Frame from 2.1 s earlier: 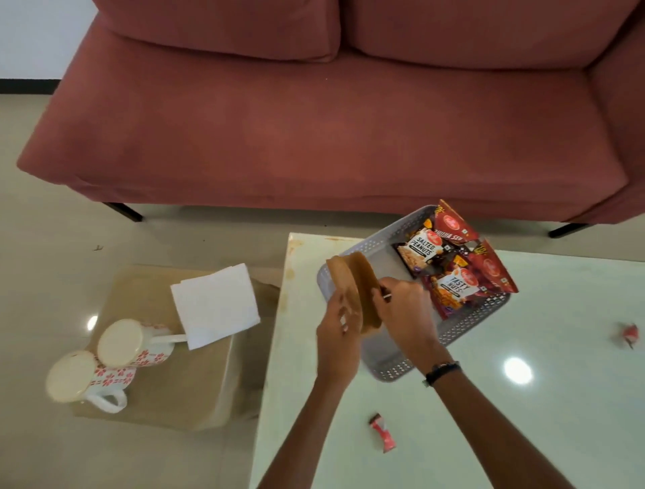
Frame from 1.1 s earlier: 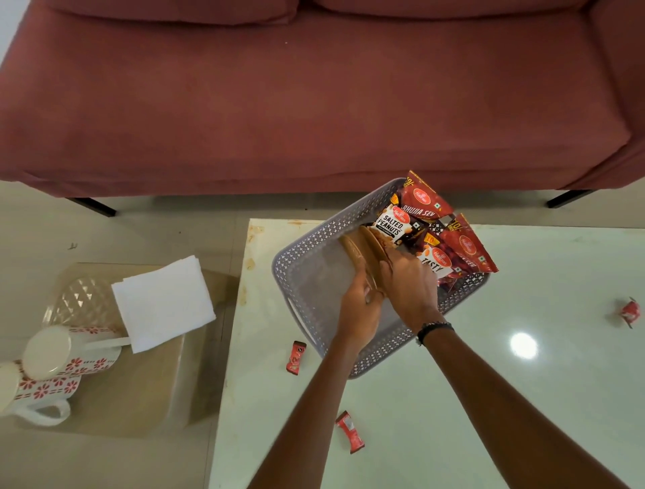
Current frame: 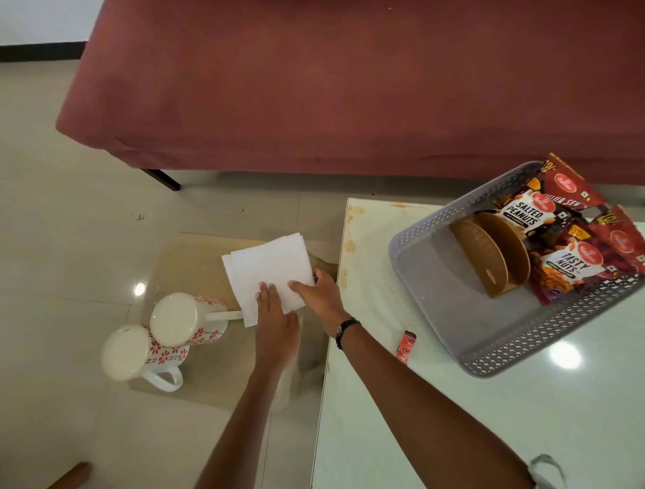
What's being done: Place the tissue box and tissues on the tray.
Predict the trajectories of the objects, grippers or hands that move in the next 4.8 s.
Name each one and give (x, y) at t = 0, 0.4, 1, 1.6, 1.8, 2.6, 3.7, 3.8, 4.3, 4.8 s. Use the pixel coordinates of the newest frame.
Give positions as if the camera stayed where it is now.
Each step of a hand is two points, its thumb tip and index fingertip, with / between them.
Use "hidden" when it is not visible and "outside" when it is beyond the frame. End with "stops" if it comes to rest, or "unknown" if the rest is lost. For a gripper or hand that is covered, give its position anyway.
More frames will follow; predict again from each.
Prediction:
stack of white tissues: (268, 275) (279, 273) (470, 267) (581, 294) (591, 300) (524, 255) (498, 240) (504, 242) (506, 247) (506, 247)
left hand: (287, 307)/(266, 281) (290, 305)/(271, 280) (473, 250)/(440, 242) (573, 290)/(560, 270) (597, 297)/(591, 277) (543, 271)/(523, 253) (520, 255)/(496, 224) (518, 255)/(493, 230) (378, 310)/(373, 287) (164, 406)/(168, 390)
right hand: (289, 281)/(301, 278) (308, 283)/(309, 273) (503, 269)/(504, 235) (638, 268)/(620, 251) outside/(603, 244) (570, 266)/(566, 237) (533, 259)/(532, 252) (540, 253)/(539, 246) (395, 292)/(385, 287) (230, 337)/(221, 312)

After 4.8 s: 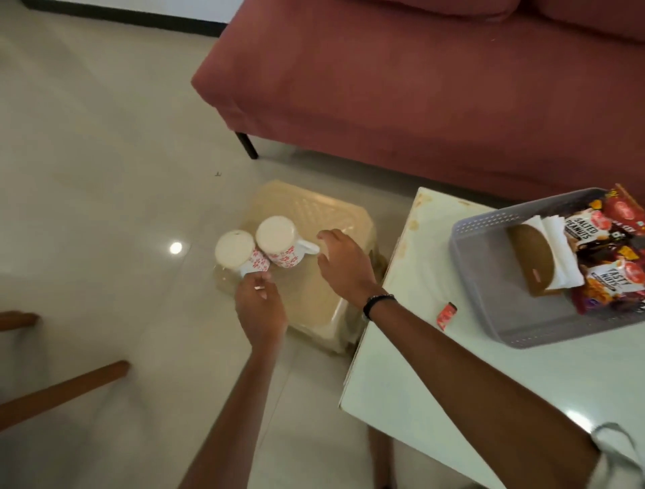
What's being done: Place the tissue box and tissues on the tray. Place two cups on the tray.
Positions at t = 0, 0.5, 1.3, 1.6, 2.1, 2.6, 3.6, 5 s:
white mug with red flowers: (281, 241) (281, 241) (412, 250) (550, 264) (544, 290) (530, 294) (516, 290) (517, 291)
white mug with red flowers: (242, 253) (241, 253) (339, 244) (461, 235) (497, 239) (489, 244) (489, 240) (492, 239)
left hand: (267, 285)/(269, 277) (257, 283)/(250, 279) (358, 271)/(356, 263) (473, 268)/(480, 268) (510, 263)/(509, 261) (496, 272)/(496, 272) (493, 261)/(487, 261) (641, 471)/outside
right hand: (323, 251)/(318, 234) (306, 253)/(307, 244) (416, 280)/(416, 271) (544, 296)/(539, 293) (565, 316)/(554, 300) (551, 315)/(539, 299) (521, 315)/(522, 317) outside

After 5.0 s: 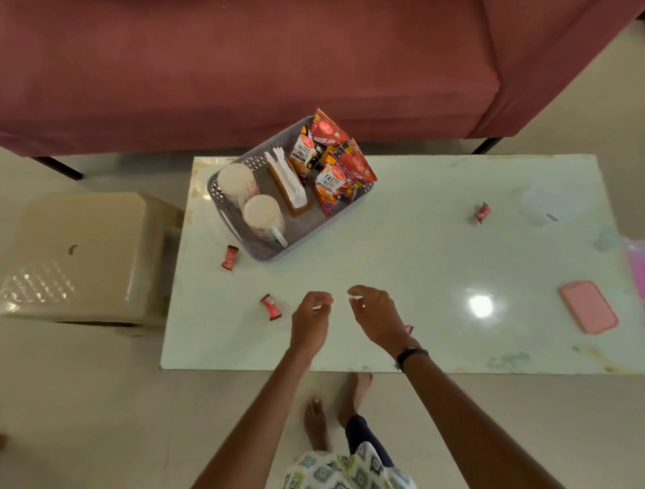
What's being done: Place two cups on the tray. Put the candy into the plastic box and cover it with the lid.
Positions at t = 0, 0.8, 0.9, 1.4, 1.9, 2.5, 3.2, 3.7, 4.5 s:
red wrapped candy: (270, 307) (270, 307) (270, 307) (270, 307) (270, 307) (270, 307) (270, 303) (276, 296) (356, 268)
red wrapped candy: (408, 329) (408, 329) (396, 326) (438, 312) hidden hidden hidden hidden hidden
left hand: (326, 307)/(335, 299) (352, 356)/(360, 350) (351, 356)/(358, 349) (379, 347)/(388, 341) (423, 282)/(430, 275) (408, 279)/(412, 272) (227, 307)/(230, 300) (220, 271)/(216, 253) (318, 281)/(331, 279)
right hand: (356, 298)/(349, 292) (404, 342)/(404, 321) (404, 339)/(404, 318) (443, 322)/(439, 311) (492, 228)/(492, 211) (467, 232)/(467, 231) (265, 305)/(275, 289) (271, 302)/(267, 290) (352, 270)/(347, 265)

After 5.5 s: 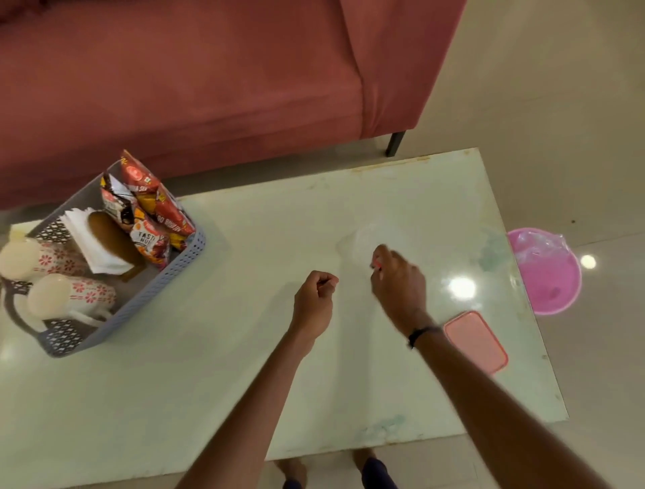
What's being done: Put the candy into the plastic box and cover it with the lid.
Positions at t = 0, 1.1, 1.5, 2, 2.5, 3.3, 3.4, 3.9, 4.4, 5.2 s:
red wrapped candy: hidden (309, 342) (289, 305) (289, 305) (289, 305) (289, 305) (289, 305) (289, 305) hidden hidden
red wrapped candy: hidden hidden hidden hidden (313, 317) (299, 321) (299, 321) (299, 321) hidden hidden
clear plastic box: (371, 245) (293, 317) (289, 319) (282, 321) (286, 322) (291, 319) stops
pink plastic lid: (477, 342) (477, 342) (477, 342) (477, 342) (477, 342) (477, 342) (462, 332) (448, 336) (330, 311) (291, 332)
left hand: (328, 282)/(337, 281) (266, 336)/(268, 313) (266, 345)/(269, 324) (262, 344)/(267, 324) (263, 344)/(265, 329) (400, 358)/(405, 343) (426, 359)/(429, 342) (442, 350)/(441, 333) (298, 335)/(305, 322) (262, 324)/(266, 304)
right hand: (384, 269)/(376, 262) (292, 340)/(302, 338) (304, 343)/(308, 340) (291, 314)/(295, 302) (304, 319)/(306, 309) (444, 353)/(465, 328) (454, 357)/(482, 328) (433, 353)/(478, 326) (305, 329)/(345, 310) (304, 340)/(310, 328)

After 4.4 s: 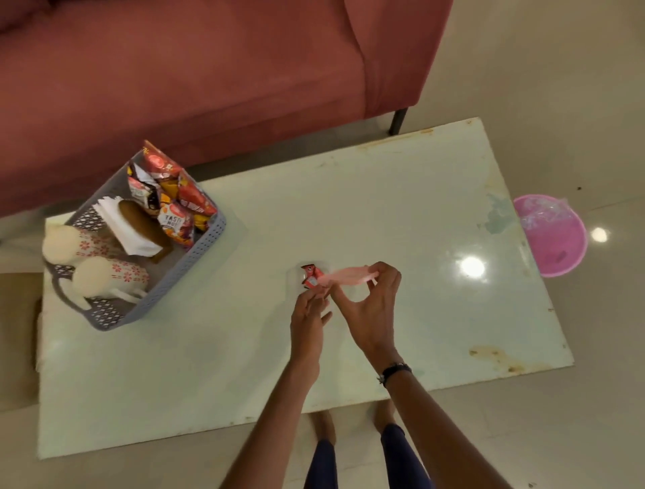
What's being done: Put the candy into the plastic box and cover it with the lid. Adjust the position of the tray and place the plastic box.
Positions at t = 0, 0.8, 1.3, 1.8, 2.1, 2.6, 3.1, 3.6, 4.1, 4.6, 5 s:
clear plastic box: (308, 279) (308, 279) (312, 286) (314, 284) (314, 284) (316, 293) (317, 294) (353, 266) (385, 237) (378, 232) (378, 232)
pink plastic lid: (348, 275) (313, 299) (314, 283) (315, 282) (315, 282) (317, 292) (318, 292) (353, 264) (386, 235) (379, 230) (379, 230)
gray perforated tray: (134, 241) (134, 241) (134, 241) (134, 241) (134, 241) (134, 241) (134, 241) (134, 241) (134, 241) (134, 241) (146, 236)
left hand: (321, 296)/(326, 286) (286, 291)/(288, 273) (287, 275)/(290, 258) (293, 269)/(297, 263) (295, 268)/(294, 267) (300, 305)/(297, 306) (300, 308)/(296, 310) (338, 289)/(336, 279) (374, 263)/(366, 243) (153, 262)/(153, 246) (61, 296)/(36, 294)
right hand: (328, 287)/(363, 270) (326, 302)/(330, 292) (332, 280)/(330, 275) (327, 264)/(325, 261) (328, 264)/(329, 262) (329, 293)/(333, 293) (330, 302)/(336, 303) (372, 276)/(375, 274) (409, 248)/(409, 238) (226, 196)/(220, 196) (185, 171)/(186, 177)

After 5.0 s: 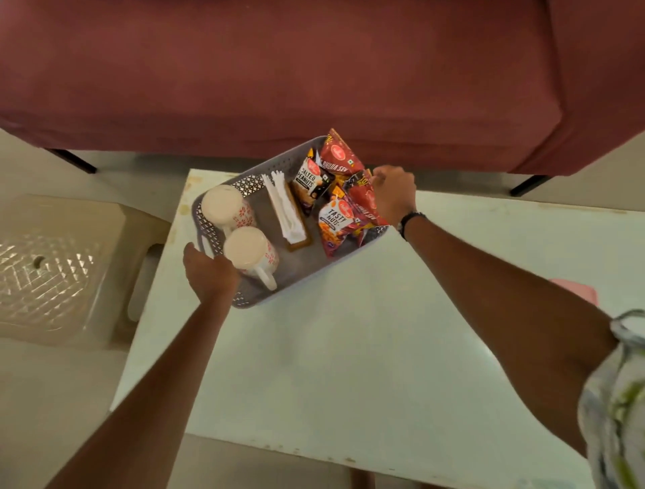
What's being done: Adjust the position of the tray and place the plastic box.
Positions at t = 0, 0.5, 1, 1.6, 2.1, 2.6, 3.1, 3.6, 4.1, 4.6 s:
clear plastic box: (572, 292) (572, 292) (572, 292) (572, 292) (572, 292) (572, 292) (571, 316) (544, 336) (539, 331) (579, 349)
pink plastic lid: (574, 290) (574, 290) (574, 290) (574, 290) (574, 290) (574, 290) (573, 314) (545, 334) (540, 329) (579, 346)
gray perforated tray: (288, 221) (292, 223) (356, 269) (410, 311) stops
left hand: (214, 258)/(188, 246) (215, 261)/(210, 262) (260, 289)/(259, 285) (309, 305)/(311, 302) (310, 306)/(308, 302) (498, 310)/(506, 294) (580, 347)/(551, 311) (567, 373)/(524, 332) (566, 378)/(530, 331) (557, 364)/(552, 331)
right hand: (384, 174)/(373, 179) (362, 190)/(365, 190) (460, 271)/(450, 257) (522, 347)/(513, 325) (519, 343)/(512, 325) (607, 335)/(603, 320) (598, 327)/(582, 308) (572, 351)/(554, 331) (561, 341)/(548, 321) (590, 354)/(592, 325)

